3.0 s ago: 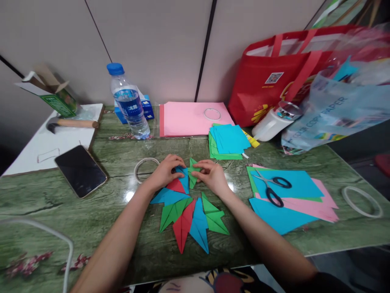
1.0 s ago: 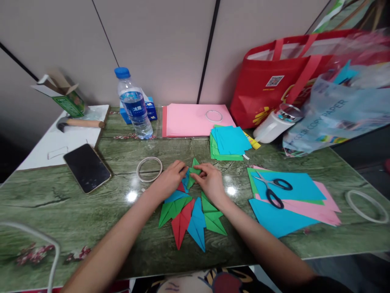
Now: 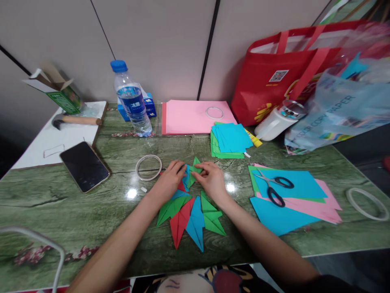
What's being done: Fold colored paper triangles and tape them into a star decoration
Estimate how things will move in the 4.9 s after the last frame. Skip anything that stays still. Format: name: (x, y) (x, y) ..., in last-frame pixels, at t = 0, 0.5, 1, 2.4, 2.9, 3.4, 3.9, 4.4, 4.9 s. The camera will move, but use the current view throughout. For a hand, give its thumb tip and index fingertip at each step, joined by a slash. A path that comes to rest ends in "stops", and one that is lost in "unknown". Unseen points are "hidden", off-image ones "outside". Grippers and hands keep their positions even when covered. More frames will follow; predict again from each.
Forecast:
multicolored paper star: (181, 212) (181, 212) (181, 212) (181, 212) (181, 212) (181, 212) (181, 212) (182, 210) (187, 199)
green folded paper triangle: (194, 171) (194, 171) (193, 171) (200, 176) (200, 176) (200, 176) (200, 176) (199, 174) (187, 160)
green folded paper triangle: (211, 216) (211, 216) (211, 216) (211, 216) (211, 216) (211, 216) (211, 216) (211, 215) (209, 185)
white tape roll: (149, 168) (149, 168) (149, 168) (149, 168) (149, 168) (148, 169) (127, 172) stops
left hand: (185, 175)/(190, 169) (185, 176)/(190, 168) (185, 175)/(189, 171) (187, 176)/(190, 171) (174, 172)/(178, 161) (157, 175)/(159, 163) (156, 173)/(162, 164) (168, 179)/(170, 174) (195, 195)/(194, 166)

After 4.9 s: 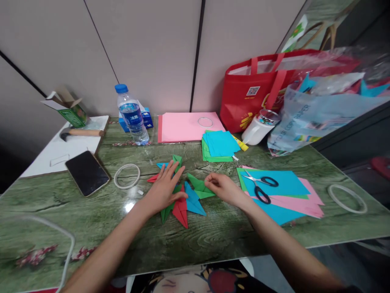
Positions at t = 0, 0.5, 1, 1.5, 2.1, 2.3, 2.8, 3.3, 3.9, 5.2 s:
green folded paper triangle: (200, 186) (200, 186) (201, 188) (201, 189) (198, 188) (201, 180) (190, 175) (195, 162) (197, 167) (197, 167)
white tape roll: (127, 176) (127, 176) (127, 176) (127, 176) (127, 176) (127, 176) (127, 176) (127, 176) (128, 174) (169, 165)
black-handled scissors: (261, 186) (261, 186) (261, 186) (261, 186) (261, 186) (261, 186) (261, 186) (261, 186) (261, 186) (201, 201)
right hand: (205, 184)/(206, 187) (202, 185)/(203, 184) (200, 199)/(204, 188) (201, 200)/(206, 196) (201, 195)/(208, 201) (205, 190)/(214, 195) (202, 181)/(202, 180) (191, 174)/(195, 172) (217, 167)/(213, 158) (197, 218)/(189, 199)

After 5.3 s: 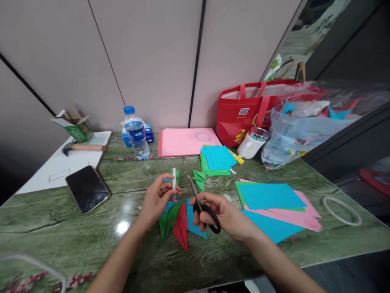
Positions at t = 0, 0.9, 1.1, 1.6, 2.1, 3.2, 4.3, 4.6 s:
white tape roll: (174, 181) (183, 183) (186, 185) (187, 187) (188, 186) (185, 183) (138, 174) (138, 174)
black-handled scissors: (203, 208) (204, 213) (202, 210) (200, 212) (201, 208) (250, 192) stops
left hand: (178, 190)/(173, 179) (181, 194)/(180, 197) (183, 196)/(180, 203) (184, 197)/(180, 205) (182, 194)/(181, 204) (177, 190)/(186, 179) (167, 181)/(176, 166) (167, 185)/(179, 170)
right hand: (197, 217)/(191, 208) (210, 209)/(191, 218) (208, 206)/(190, 216) (206, 205)/(189, 213) (204, 208)/(196, 214) (195, 179)/(193, 181) (187, 174)/(186, 167) (184, 176)/(182, 170)

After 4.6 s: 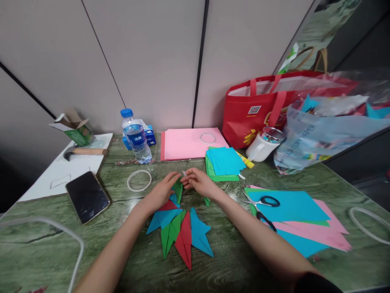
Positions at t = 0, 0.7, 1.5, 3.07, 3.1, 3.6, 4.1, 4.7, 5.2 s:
left hand: (170, 192)/(183, 177) (174, 191)/(178, 188) (173, 193)/(182, 184) (173, 191)/(180, 188) (173, 191)/(180, 188) (175, 191)/(182, 189) (174, 191)/(180, 192) (174, 193)/(175, 191) (174, 193)/(174, 190)
right hand: (188, 183)/(186, 177) (183, 185)/(188, 188) (183, 187)/(185, 186) (181, 193)/(181, 186) (181, 193)/(181, 186) (182, 194)/(180, 186) (179, 188)/(183, 180) (180, 185)/(180, 185) (178, 186)/(178, 186)

